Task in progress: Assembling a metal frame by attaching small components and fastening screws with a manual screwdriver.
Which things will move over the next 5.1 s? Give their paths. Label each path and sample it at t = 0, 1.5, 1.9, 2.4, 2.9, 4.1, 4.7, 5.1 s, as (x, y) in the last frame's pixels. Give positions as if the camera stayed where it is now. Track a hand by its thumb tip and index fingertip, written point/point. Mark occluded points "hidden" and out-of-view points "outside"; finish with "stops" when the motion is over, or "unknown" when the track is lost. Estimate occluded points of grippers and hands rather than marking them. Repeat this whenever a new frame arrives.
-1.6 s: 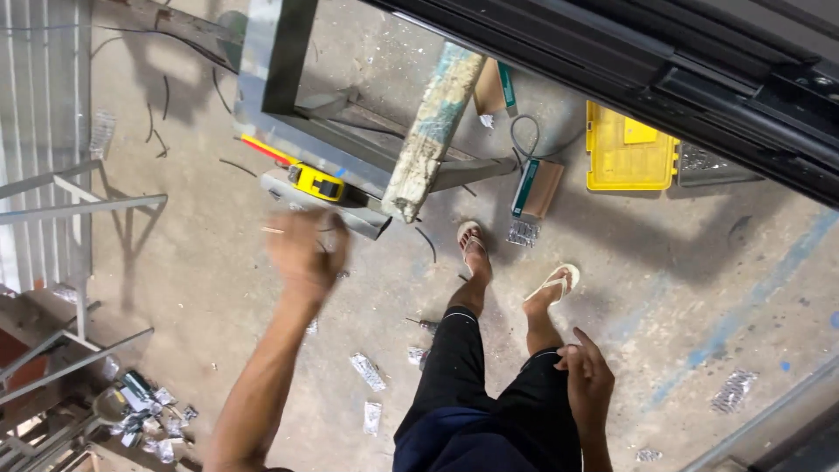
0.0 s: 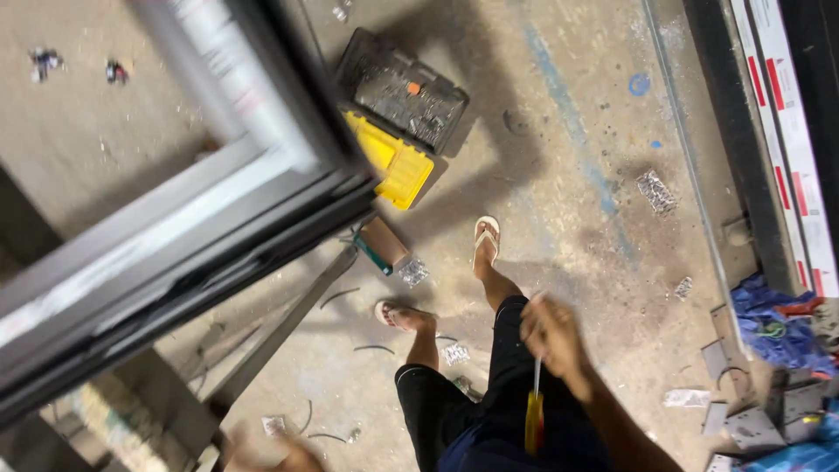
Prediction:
yellow and red screwdriver: (535, 400) (511, 138) (507, 125) (496, 129) (499, 130) (501, 131) (495, 127) (517, 130)
left hand: (308, 433)/(275, 436) (413, 120)/(410, 112) (412, 114)/(412, 112) (416, 129)/(415, 116) (434, 122)/(435, 123) (422, 110)/(420, 118) (413, 143)/(416, 147) (441, 167)/(445, 167)
right hand: (538, 294)/(526, 316) (508, 129)/(499, 132) (503, 120)/(495, 122) (493, 124)/(486, 124) (494, 128)/(488, 128) (496, 127)/(490, 128) (487, 116)/(485, 112) (505, 130)/(501, 117)

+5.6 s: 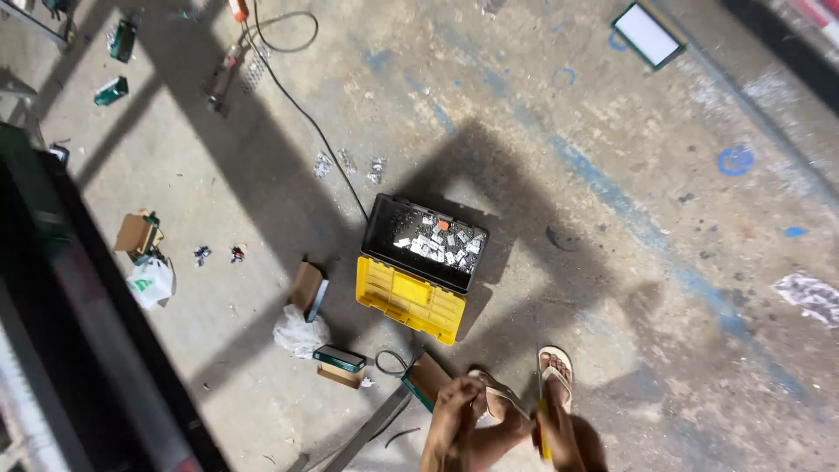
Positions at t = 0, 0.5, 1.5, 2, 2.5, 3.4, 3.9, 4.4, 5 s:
yellow and red screwdriver: (541, 417) outside outside outside outside outside outside outside outside
left hand: (479, 390)/(482, 391) outside outside outside outside outside outside outside outside
right hand: (538, 399)/(532, 412) outside outside outside outside outside outside outside outside

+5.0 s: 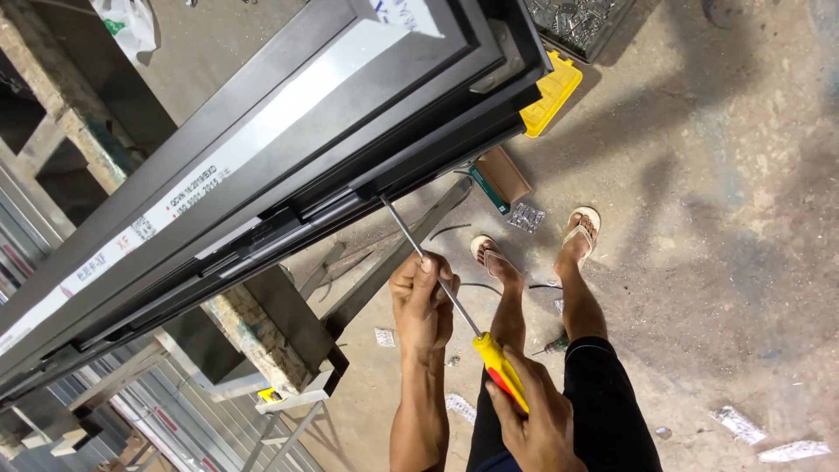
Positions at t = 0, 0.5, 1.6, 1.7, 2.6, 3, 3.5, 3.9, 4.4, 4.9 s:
yellow and red screwdriver: (485, 345) (476, 351) (479, 350) (482, 348) (484, 344) (482, 349) (491, 338) (490, 333) (489, 332) (549, 375)
left hand: (431, 261)/(447, 279) (418, 253)/(434, 276) (410, 230)/(425, 252) (409, 229)/(423, 251) (321, 301)/(355, 281) (203, 48)/(136, 140) (192, 57)/(149, 155) (77, 30)/(115, 146) outside/(60, 207) (445, 289)/(449, 285)
right hand: (490, 385)/(508, 350) (494, 389)/(484, 377) (499, 387)/(491, 368) (518, 376)/(471, 385) (478, 374)/(495, 339) (478, 381)/(492, 344) (505, 364)/(475, 343) (481, 358)/(504, 330) (476, 354)/(493, 321) (543, 403)/(550, 365)

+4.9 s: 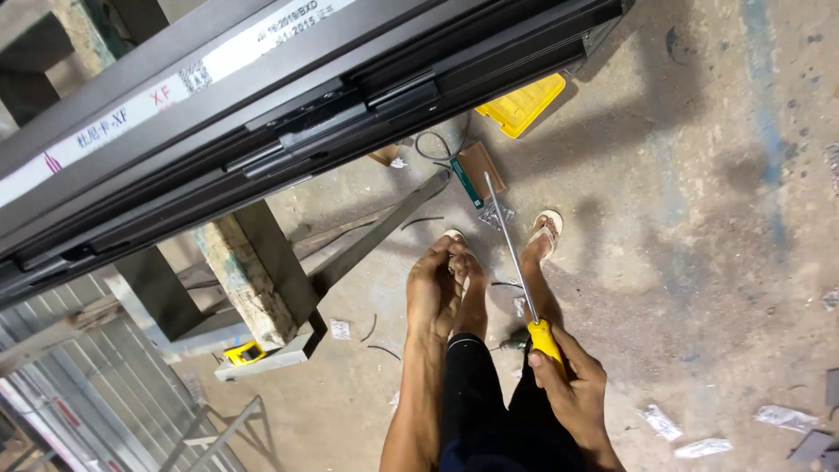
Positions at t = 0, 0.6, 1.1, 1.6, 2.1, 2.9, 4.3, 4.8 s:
yellow and red screwdriver: (539, 330) (536, 351) (536, 351) (514, 323) (484, 294) (494, 293) (476, 284) (474, 289)
left hand: (442, 245)/(447, 240) (439, 220)/(449, 204) (432, 206)/(440, 217) (421, 175)/(427, 171) (405, 137)/(417, 130) (453, 201)/(462, 217) unknown
right hand: (533, 355)/(539, 321) (533, 382)/(542, 342) (534, 382)/(545, 339) (506, 346)/(526, 320) (474, 321)/(495, 283) (523, 320)/(477, 328) (469, 317)/(484, 282) (490, 309)/(459, 296)

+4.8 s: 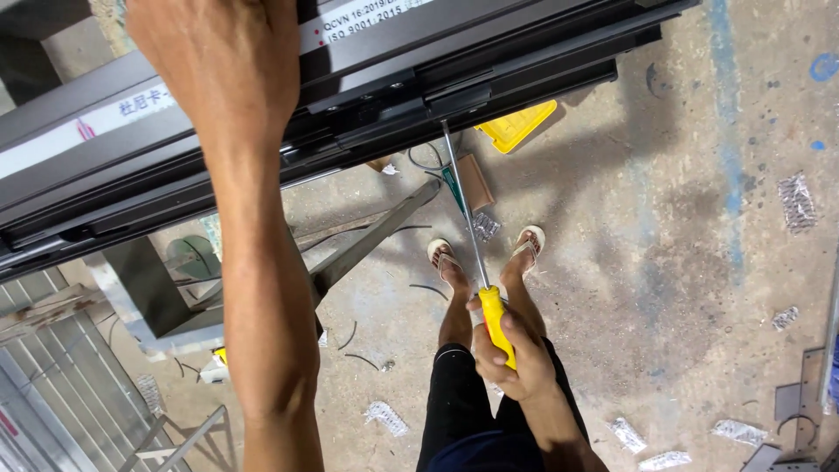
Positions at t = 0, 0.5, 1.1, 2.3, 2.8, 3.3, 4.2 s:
yellow and red screwdriver: (489, 298) (491, 300) (522, 348) (588, 196) (608, 163) (664, 251) (501, 399)
right hand: (505, 318)/(474, 304) (493, 319)/(479, 307) (514, 368)/(518, 347) (585, 212)/(594, 179) (612, 179)/(607, 140) (659, 261)/(671, 231) (471, 402)/(478, 405)

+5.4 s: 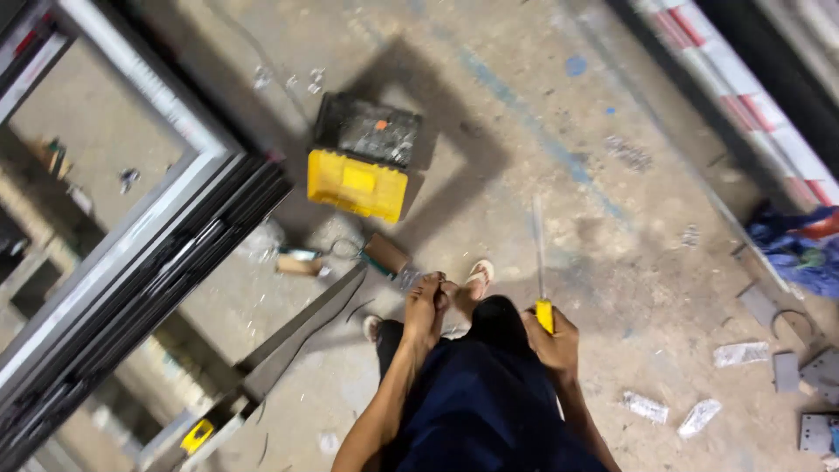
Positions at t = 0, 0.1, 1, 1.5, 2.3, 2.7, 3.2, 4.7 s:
yellow and red screwdriver: (543, 307) (596, 299) (662, 111) outside outside outside outside (442, 249)
left hand: (436, 277)/(436, 290) (454, 250)/(461, 252) outside outside outside outside outside (459, 367)/(462, 356)
right hand: (524, 318)/(526, 325) (574, 303)/(574, 320) (640, 110)/(633, 127) outside outside outside outside (453, 227)/(438, 246)

